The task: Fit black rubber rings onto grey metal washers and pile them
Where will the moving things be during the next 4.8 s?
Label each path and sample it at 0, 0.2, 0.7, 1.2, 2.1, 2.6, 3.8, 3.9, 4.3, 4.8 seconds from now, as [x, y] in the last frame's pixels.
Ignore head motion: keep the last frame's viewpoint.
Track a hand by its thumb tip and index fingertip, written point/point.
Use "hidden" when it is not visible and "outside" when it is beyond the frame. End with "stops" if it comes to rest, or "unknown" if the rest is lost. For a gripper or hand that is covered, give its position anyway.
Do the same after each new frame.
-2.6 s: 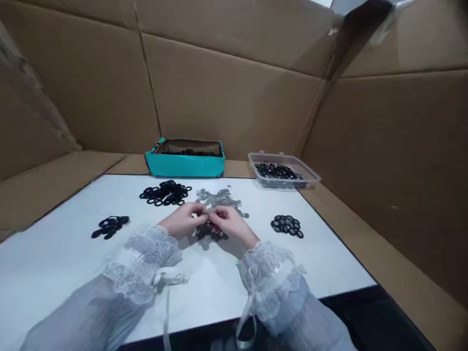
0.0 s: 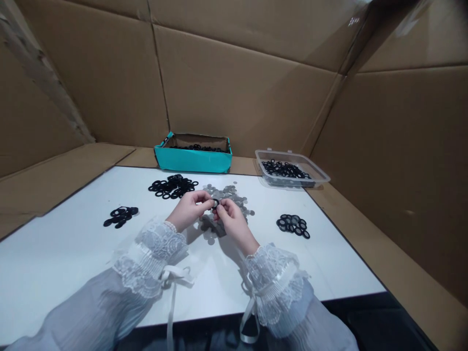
black rubber ring: [216, 204] [216, 203] [217, 204] [215, 199] [214, 200] [216, 204] [300, 224] [300, 223] hidden hidden
grey metal washer: [216, 204] [216, 204] [217, 205] [215, 201] [214, 201] [216, 205] [300, 224] [300, 223] hidden hidden
left hand: [217, 203]/[212, 208] [217, 207]/[213, 210] [219, 205]/[213, 209] [220, 200]/[217, 204] [220, 201]/[217, 204] [218, 204]/[216, 207] [205, 196]/[205, 201] [204, 196]/[205, 200] [207, 192]/[210, 196] [183, 187]/[185, 187]
right hand: [215, 204]/[218, 207] [216, 206]/[219, 205] [219, 203]/[217, 202] [217, 202]/[221, 198] [218, 203]/[219, 199] [218, 207]/[213, 200] [301, 227]/[296, 227] [301, 225]/[297, 223] [223, 199]/[223, 199] [224, 198]/[228, 201]

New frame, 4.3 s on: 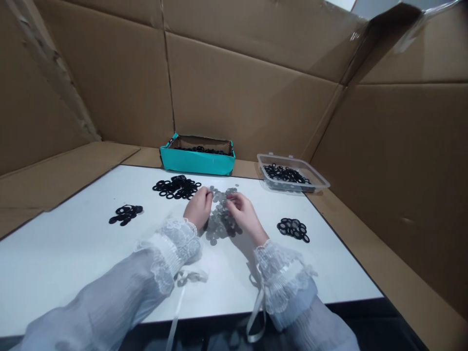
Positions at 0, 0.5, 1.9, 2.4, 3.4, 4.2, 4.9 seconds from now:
grey metal washer: [227, 198] [230, 200] [222, 207] [218, 210] [219, 210] [219, 208] [218, 206]
left hand: [211, 193]/[213, 197] [187, 188]/[189, 188] [222, 210]/[220, 212] [216, 208]/[216, 209] [221, 212]/[217, 217] [219, 208]/[216, 215] [218, 205]/[215, 211]
right hand: [227, 201]/[226, 200] [227, 199]/[230, 202] [221, 210]/[223, 211] [216, 210]/[221, 214] [220, 209]/[222, 213] [221, 208]/[222, 216] [219, 209]/[220, 216]

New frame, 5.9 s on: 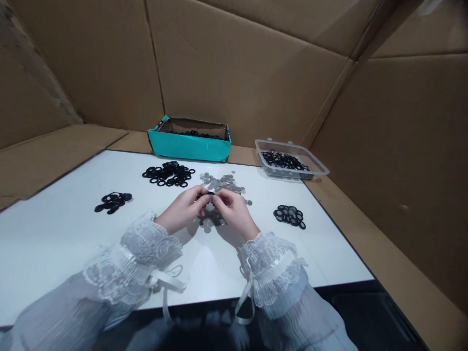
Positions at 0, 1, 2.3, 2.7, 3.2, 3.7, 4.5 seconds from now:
left hand: [212, 197]/[208, 202] [212, 195]/[210, 197] [214, 197]/[216, 197] [213, 196]/[211, 201] [215, 199]/[218, 197] [216, 200]/[213, 202] [215, 196]/[216, 195]

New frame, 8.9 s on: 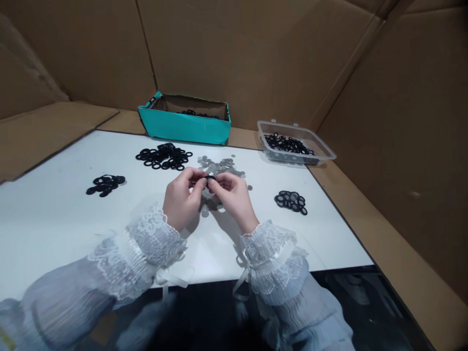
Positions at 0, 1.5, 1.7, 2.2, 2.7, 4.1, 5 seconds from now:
left hand: [206, 179]/[207, 178] [208, 176]/[211, 177] [211, 177]/[214, 178] [211, 182]/[214, 183] [214, 182]/[213, 184] stops
right hand: [207, 180]/[209, 183] [211, 182]/[204, 172] [212, 182]/[205, 172] [213, 184]/[205, 177] [213, 183]/[211, 178] stops

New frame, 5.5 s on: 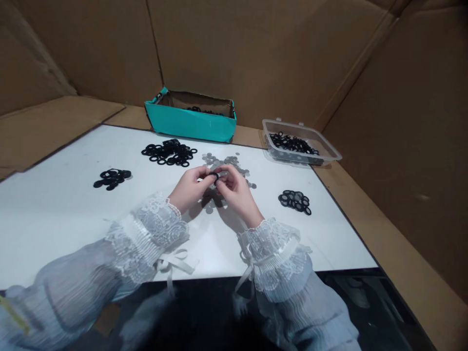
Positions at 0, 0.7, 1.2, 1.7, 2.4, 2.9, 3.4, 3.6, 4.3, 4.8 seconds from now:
black rubber ring: [214, 177] [214, 179] [222, 183] [219, 180] [223, 179] [289, 188] hidden hidden hidden hidden
grey metal washer: [214, 178] [214, 180] [222, 184] [219, 181] [223, 180] [289, 188] hidden hidden hidden hidden
black rubber ring: hidden hidden hidden hidden hidden hidden [182, 150] [215, 169] [233, 173] [233, 175]
left hand: [220, 179]/[217, 182] [220, 180]/[218, 183] [221, 185]/[223, 186] [221, 182]/[222, 185] [225, 183]/[227, 186] [174, 153]/[176, 154] [187, 154]/[184, 154] [219, 173]/[214, 174] [211, 194]/[211, 191] [213, 188]/[214, 188]
right hand: [221, 180]/[217, 173] [221, 182]/[216, 173] [222, 187]/[214, 181] [222, 182]/[221, 177] [226, 182]/[217, 180] [292, 184]/[289, 183] [270, 174]/[267, 173] [217, 170]/[218, 169] [235, 173]/[235, 170] [235, 174]/[232, 171]

